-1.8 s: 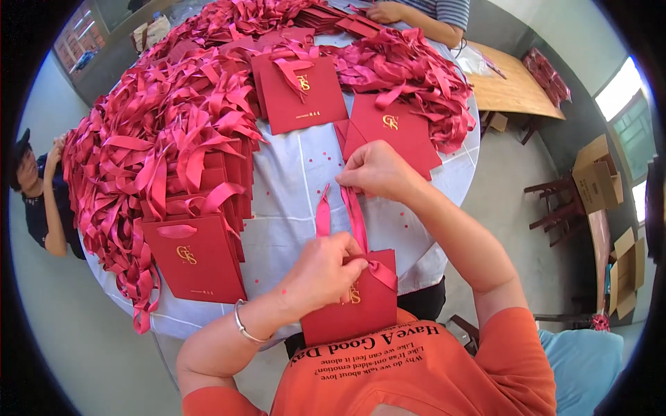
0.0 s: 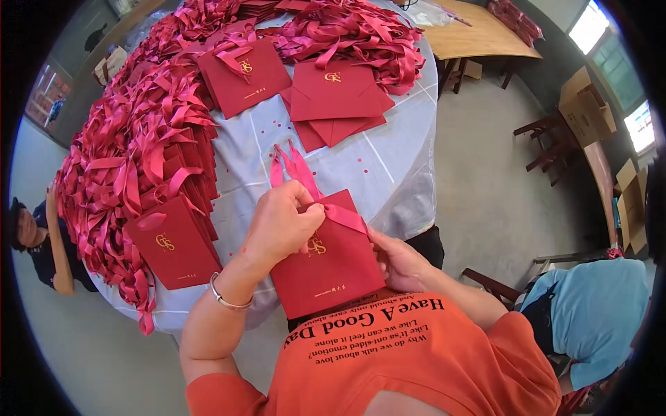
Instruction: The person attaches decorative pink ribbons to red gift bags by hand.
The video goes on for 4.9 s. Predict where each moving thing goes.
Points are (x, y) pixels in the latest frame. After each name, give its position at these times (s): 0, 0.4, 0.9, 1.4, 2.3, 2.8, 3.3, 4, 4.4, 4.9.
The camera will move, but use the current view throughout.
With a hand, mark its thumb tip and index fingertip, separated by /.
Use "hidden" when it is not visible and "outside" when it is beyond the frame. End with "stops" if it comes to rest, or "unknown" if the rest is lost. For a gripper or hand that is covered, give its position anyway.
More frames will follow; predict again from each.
red gift bag with gold logo: (325, 258) (326, 260) (327, 248) (317, 236) (305, 239) (311, 237) (303, 249) (319, 241) (325, 230) (326, 228)
pink satin ribbon: (343, 217) (381, 188) (364, 197) (301, 184) (295, 209) (292, 207) (290, 204) (281, 208) (321, 235) (324, 243)
left hand: (318, 205)/(309, 212) (316, 209)/(308, 212) (310, 203)/(312, 203) (288, 198)/(299, 196) (272, 202)/(282, 207) (267, 206)/(286, 206) (269, 205)/(285, 207) (269, 212)/(285, 213) (277, 210)/(280, 204) (280, 223)/(277, 206)
right hand: (375, 227)/(357, 254) (446, 157)/(431, 153) (380, 144)/(371, 127) (313, 192)/(303, 179) (305, 220)/(293, 207) (300, 209)/(296, 199) (298, 214)/(294, 209) (290, 205)/(291, 198) (289, 188)/(279, 186) (289, 210)/(278, 204)

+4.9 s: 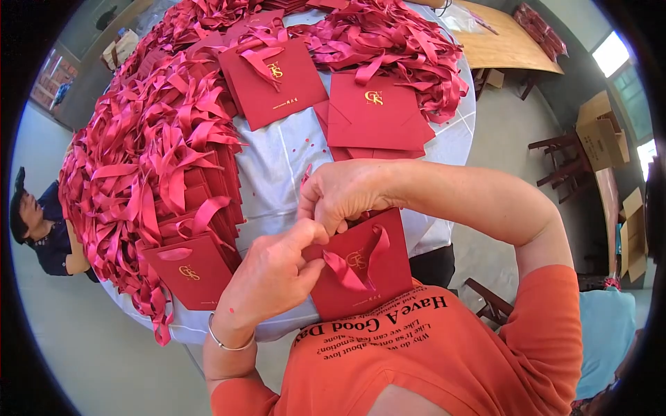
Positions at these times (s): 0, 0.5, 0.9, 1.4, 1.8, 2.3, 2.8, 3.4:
red gift bag with gold logo: (361, 267) (362, 270) (363, 268) (366, 268) (362, 268) (363, 264) (291, 144) (271, 75)
pink satin ribbon: (356, 279) (340, 267) (349, 253) (349, 242) (353, 242) (358, 235) (288, 112) (268, 46)
left hand: (315, 257)/(313, 243) (322, 266)/(339, 249) (325, 269)/(330, 257) (325, 265)/(326, 246) (320, 255)/(316, 242) (329, 235)/(310, 234) (272, 189)/(252, 161) (333, 215)/(303, 177)
right hand: (323, 244)/(310, 234) (302, 209)/(300, 189) (302, 208)/(302, 191) (305, 159)/(306, 149) (320, 154)/(328, 143) (358, 203)/(372, 207) (351, 106)/(350, 86) (299, 51)/(290, 42)

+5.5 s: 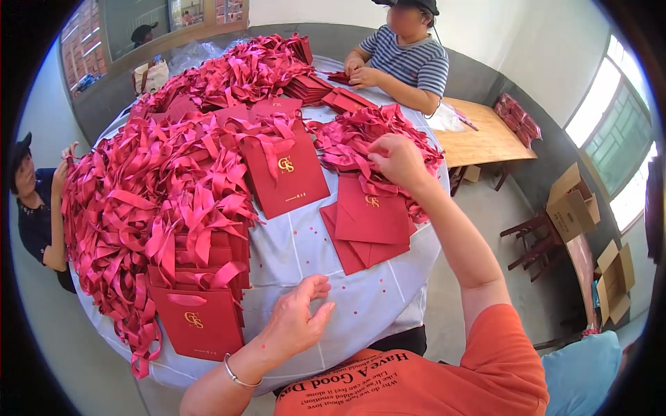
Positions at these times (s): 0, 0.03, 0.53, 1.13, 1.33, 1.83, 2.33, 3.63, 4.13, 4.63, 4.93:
red gift bag with gold logo: (371, 211) (371, 211) (359, 236) (329, 313) (330, 318) (334, 323) (324, 320) (325, 327) stops
pink satin ribbon: hidden hidden hidden hidden hidden (363, 182) (371, 234) (358, 250) stops
left hand: (330, 306)/(323, 281) (329, 306)/(323, 281) (322, 299)/(313, 275) (313, 290)/(314, 280) (324, 294)/(321, 282) (324, 298)/(310, 294) (313, 293)/(302, 287) (320, 297)/(331, 296) stops
right hand: (364, 163)/(365, 154) (370, 164)/(372, 157) (361, 275)/(362, 232) (339, 358)/(324, 324) (341, 357)/(324, 325) (348, 163)/(356, 158) (350, 289)/(353, 282) (349, 300)/(355, 296) (345, 297)/(351, 291) (348, 300)/(355, 295) (346, 300)/(354, 296)

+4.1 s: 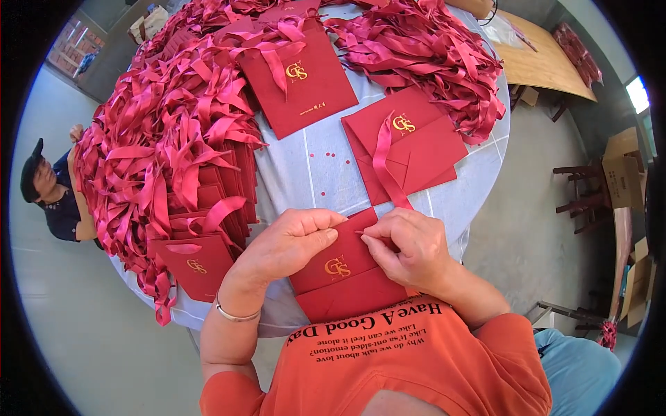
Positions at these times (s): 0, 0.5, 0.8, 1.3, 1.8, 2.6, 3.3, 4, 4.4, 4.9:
red gift bag with gold logo: (342, 269) (342, 271) (343, 270) (343, 273) (342, 275) (355, 282) (352, 286) (347, 276) stops
pink satin ribbon: (385, 174) (385, 174) (384, 174) (385, 175) (382, 168) (393, 249) (390, 258) (369, 223) (367, 193) (293, 239)
left hand: (336, 233)/(352, 227) (328, 234)/(345, 231) (331, 235)/(348, 232) (331, 235)/(344, 229) (330, 235)/(346, 224) (351, 252)/(341, 244) (347, 257)/(338, 250) (342, 238)/(332, 231) (341, 235)/(334, 219) (344, 239)/(345, 221)
right hand: (369, 235)/(375, 230) (370, 241)/(378, 237) (369, 240)/(377, 239) (369, 240)/(372, 239) (354, 236)/(360, 228) (353, 227)/(363, 219) (338, 238)/(357, 236) (357, 181)/(386, 186) (373, 176)/(365, 175) (321, 267)/(300, 233)

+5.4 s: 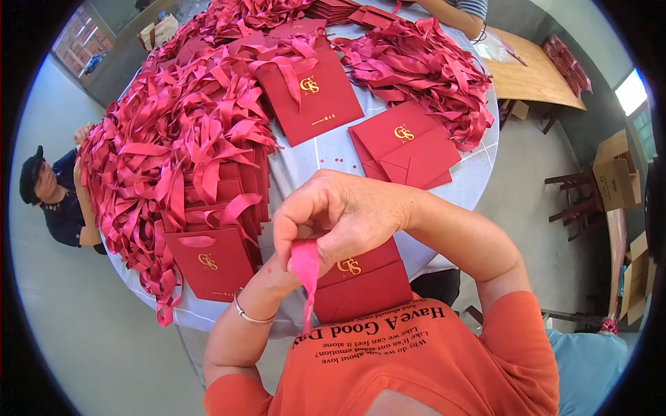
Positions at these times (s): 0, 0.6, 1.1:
pink satin ribbon: (305, 260) (301, 238) (400, 185)
right hand: (301, 279)/(288, 268) (302, 249)/(279, 242) (434, 131)/(408, 109)

